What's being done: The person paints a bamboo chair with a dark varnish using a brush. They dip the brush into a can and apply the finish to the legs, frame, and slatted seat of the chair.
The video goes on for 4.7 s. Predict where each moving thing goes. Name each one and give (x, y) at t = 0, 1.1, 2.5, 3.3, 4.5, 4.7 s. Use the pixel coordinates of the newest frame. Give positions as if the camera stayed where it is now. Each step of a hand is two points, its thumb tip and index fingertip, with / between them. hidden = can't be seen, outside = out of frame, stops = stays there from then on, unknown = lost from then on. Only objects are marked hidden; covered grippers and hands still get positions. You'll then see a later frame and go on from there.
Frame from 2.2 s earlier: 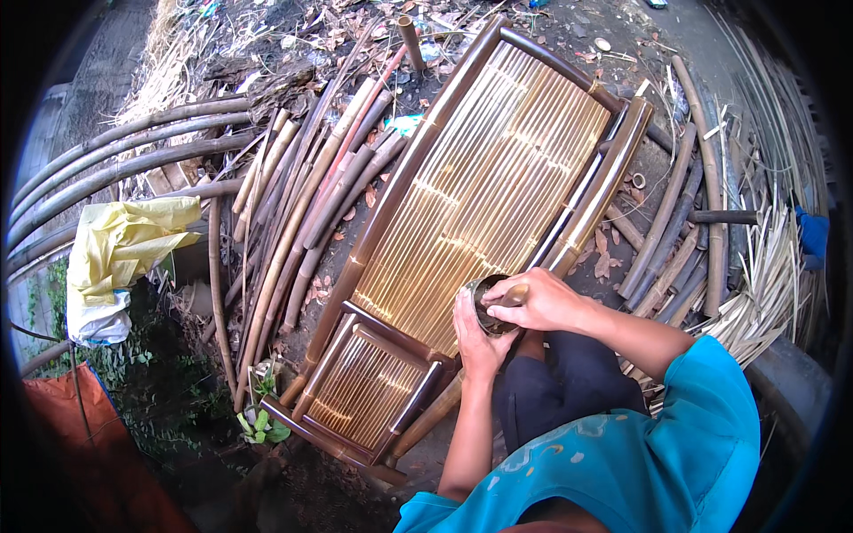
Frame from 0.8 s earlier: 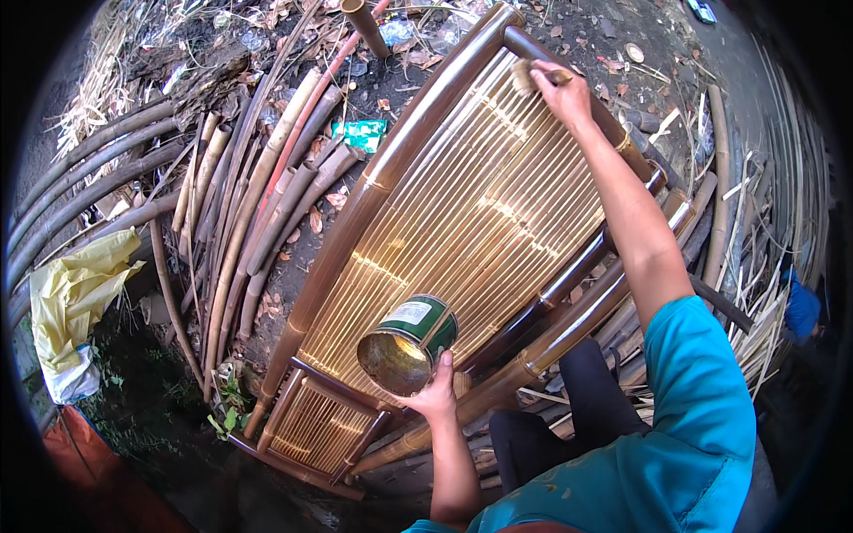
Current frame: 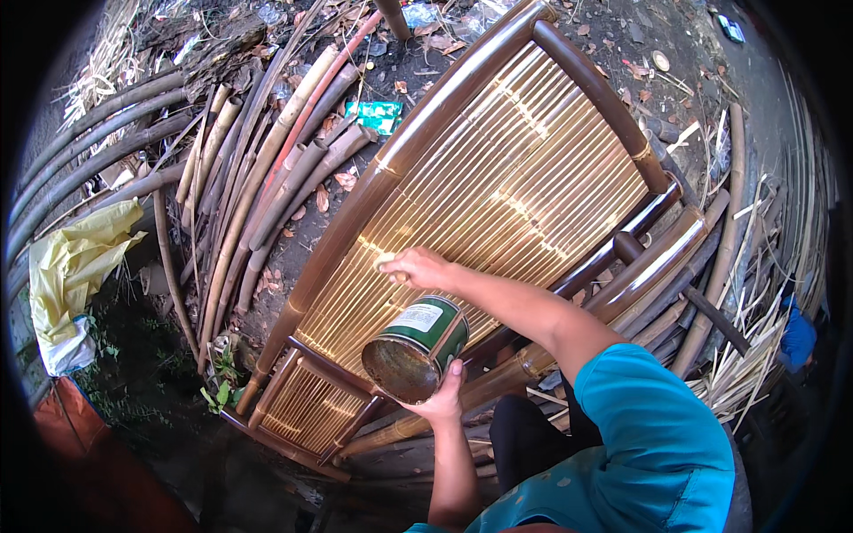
green varnish can: (416, 346) (423, 356) (398, 382) (374, 424) (401, 390) (436, 382)
wooden-handled paintbrush: (396, 270) (535, 220) (464, 284) (442, 174) (443, 370) (443, 398)
left hand: (453, 362)/(388, 352) (460, 374)/(395, 359) (431, 394)/(375, 383) (402, 433)/(358, 429) (433, 399)/(371, 386) (472, 390)/(406, 378)
right hand: (392, 263)/(380, 257) (539, 218)/(528, 209) (470, 286)/(462, 277) (433, 185)/(433, 171) (436, 368)/(432, 348) (441, 403)/(437, 388)

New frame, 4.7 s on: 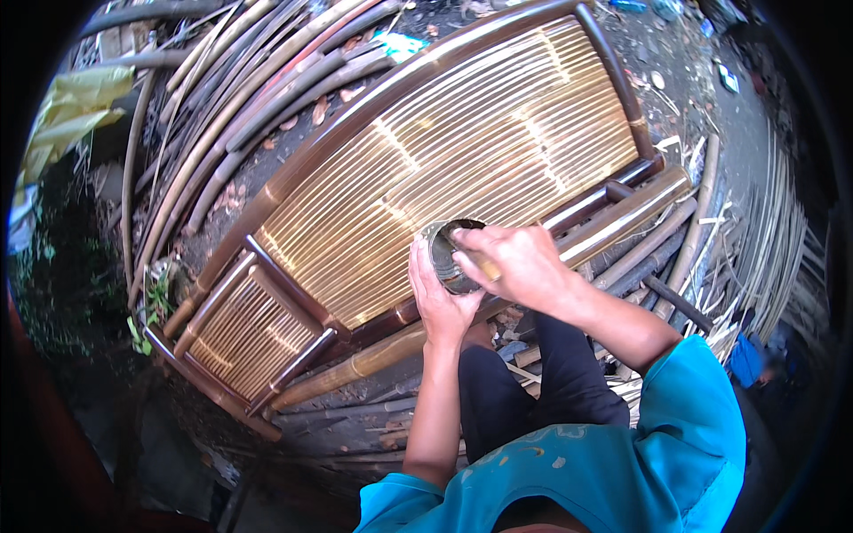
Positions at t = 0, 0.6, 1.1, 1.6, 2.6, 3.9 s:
green varnish can: (449, 256) (525, 234) (484, 218) (460, 223) (411, 246) (347, 300)
wooden-handled paintbrush: (473, 255) (566, 242) (588, 193) (629, 131) (594, 167) (541, 180)
left hand: (484, 276)/(419, 242) (549, 266)/(500, 217) (513, 234)/(444, 214) (492, 241)/(427, 219) (450, 264)/(380, 247) (381, 310)/(329, 305)
right hand: (471, 259)/(467, 242) (565, 253)/(555, 232) (586, 195)/(575, 183) (613, 137)/(611, 128) (592, 168)/(591, 163) (535, 187)/(535, 177)

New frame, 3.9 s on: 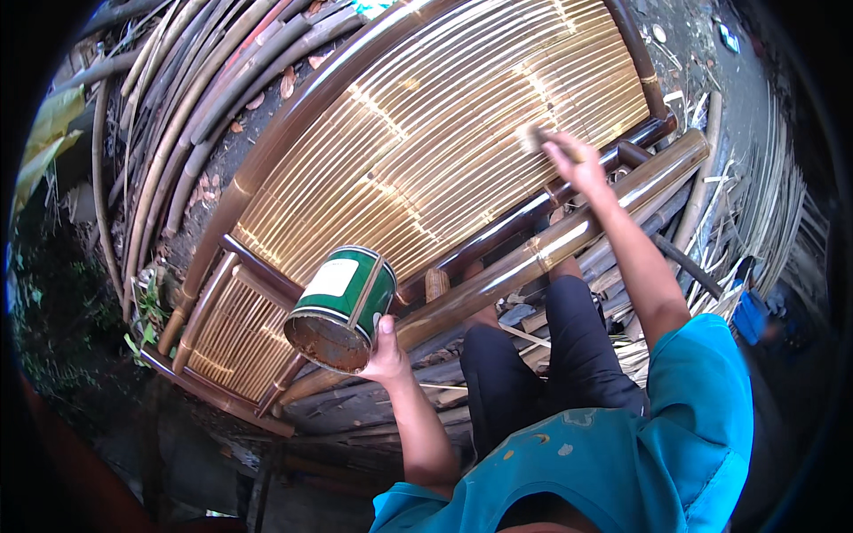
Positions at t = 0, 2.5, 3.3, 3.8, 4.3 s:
green varnish can: (341, 308) (434, 468) outside (619, 532) (755, 447)
wooden-handled paintbrush: (550, 143) (660, 153) (694, 271) (660, 368) (715, 333)
left hand: (382, 317)/(321, 315) (469, 461)/(418, 471) (542, 532)/outside (625, 514)/outside (741, 444)/(781, 440)
right hand: (544, 150)/(543, 139) (666, 143)/(665, 147) (684, 275)/(686, 271) (656, 366)/(656, 364) (720, 331)/(718, 326)

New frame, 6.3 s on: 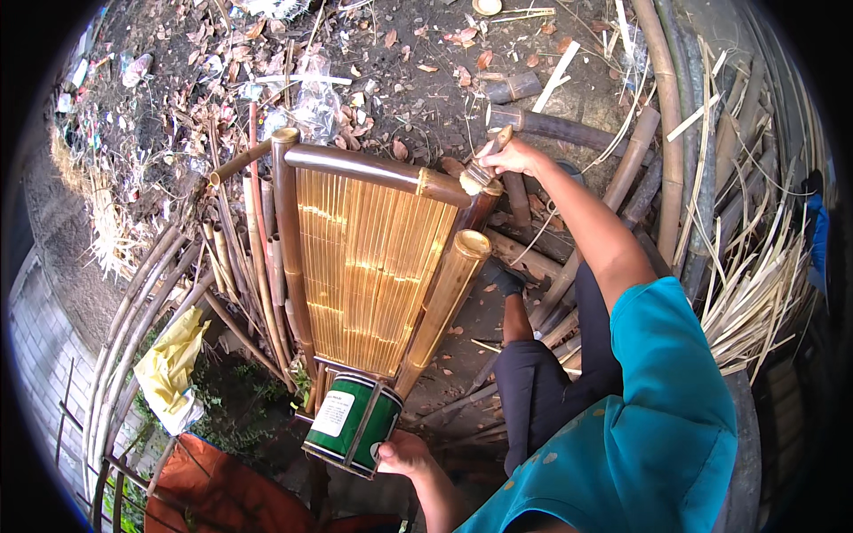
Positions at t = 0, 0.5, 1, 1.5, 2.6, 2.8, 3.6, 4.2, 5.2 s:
green varnish can: (353, 422) (367, 406) (387, 389) (326, 296) (338, 199) (349, 171) (419, 105) (420, 126) (452, 106)
wooden-handled paintbrush: (486, 160) (485, 153) (596, 174) outside (303, 98) (315, 99) (294, 136) (306, 155) hidden
left hand: (385, 443)/(337, 424) (399, 428)/(357, 409) (416, 413)/(377, 393) (332, 297)/(295, 324) (307, 170)/(325, 218) (313, 143)/(336, 188) (397, 78)/(418, 140) (401, 110)/(421, 154) (431, 89)/(448, 124)
right hand: (483, 157)/(481, 154) (486, 156)/(486, 154) (593, 164)/(599, 162) outside (300, 101)/(309, 102) (306, 104)/(316, 104) (295, 134)/(291, 140) (314, 157)/(308, 162) (331, 170)/(325, 173)

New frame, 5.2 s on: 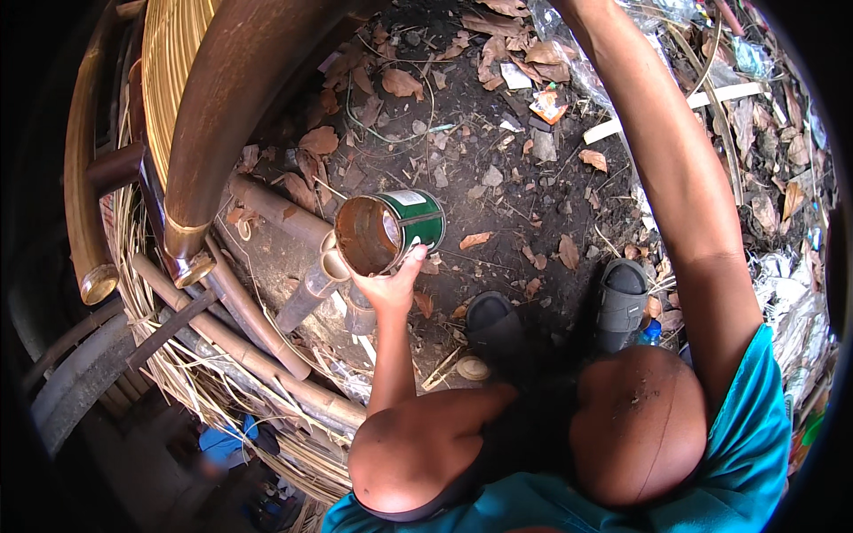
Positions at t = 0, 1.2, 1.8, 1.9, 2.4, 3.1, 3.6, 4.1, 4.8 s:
green varnish can: (389, 231) (448, 223) (445, 231) (422, 234) (419, 241) (429, 241) stops
wooden-handled paintbrush: hidden (463, 204) (463, 204) (461, 182) outside hidden hidden hidden hidden
left hand: (423, 244)/(353, 218) (493, 241)/(414, 195) (489, 242)/(411, 200) (470, 242)/(395, 212) (458, 252)/(391, 234) (470, 267)/(392, 239) (389, 314)/(361, 317) (354, 337)/(347, 349) (357, 334)/(346, 346)
right hand: outside (452, 224)/(454, 208) (454, 222)/(454, 203) (448, 184)/(449, 174) outside (309, 77)/(309, 61) outside (257, 130)/(250, 112) (269, 126)/(263, 107)

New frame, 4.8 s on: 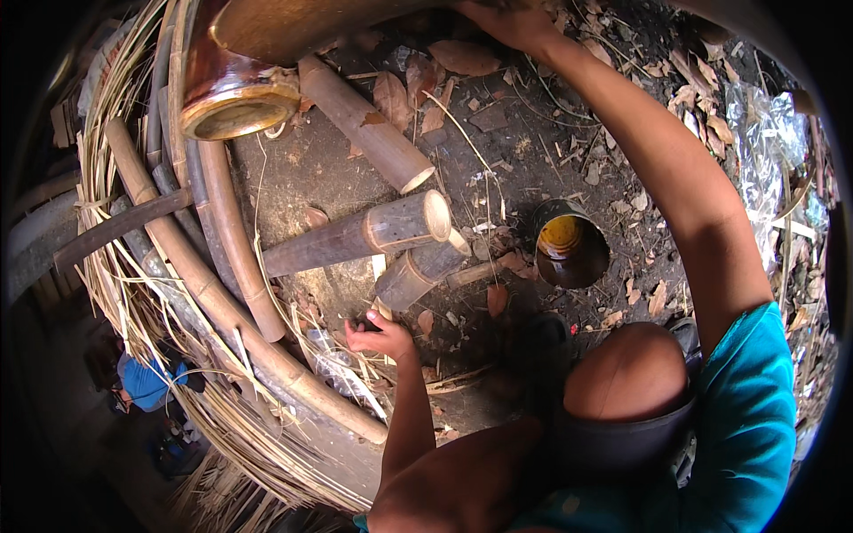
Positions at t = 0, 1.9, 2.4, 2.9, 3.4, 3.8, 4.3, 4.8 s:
wooden-handled paintbrush: hidden (725, 64) (736, 96) hidden (733, 60) (750, 67) outside (562, 13)
left hand: (368, 309)/(345, 319) (364, 298)/(340, 306) (335, 324)/(328, 318) (298, 348)/(286, 336) outside/(330, 446) outside/(349, 450) outside/(357, 457) outside/(349, 459)
right hand: outside (733, 50)/(733, 36) (739, 72)/(738, 55) unknown

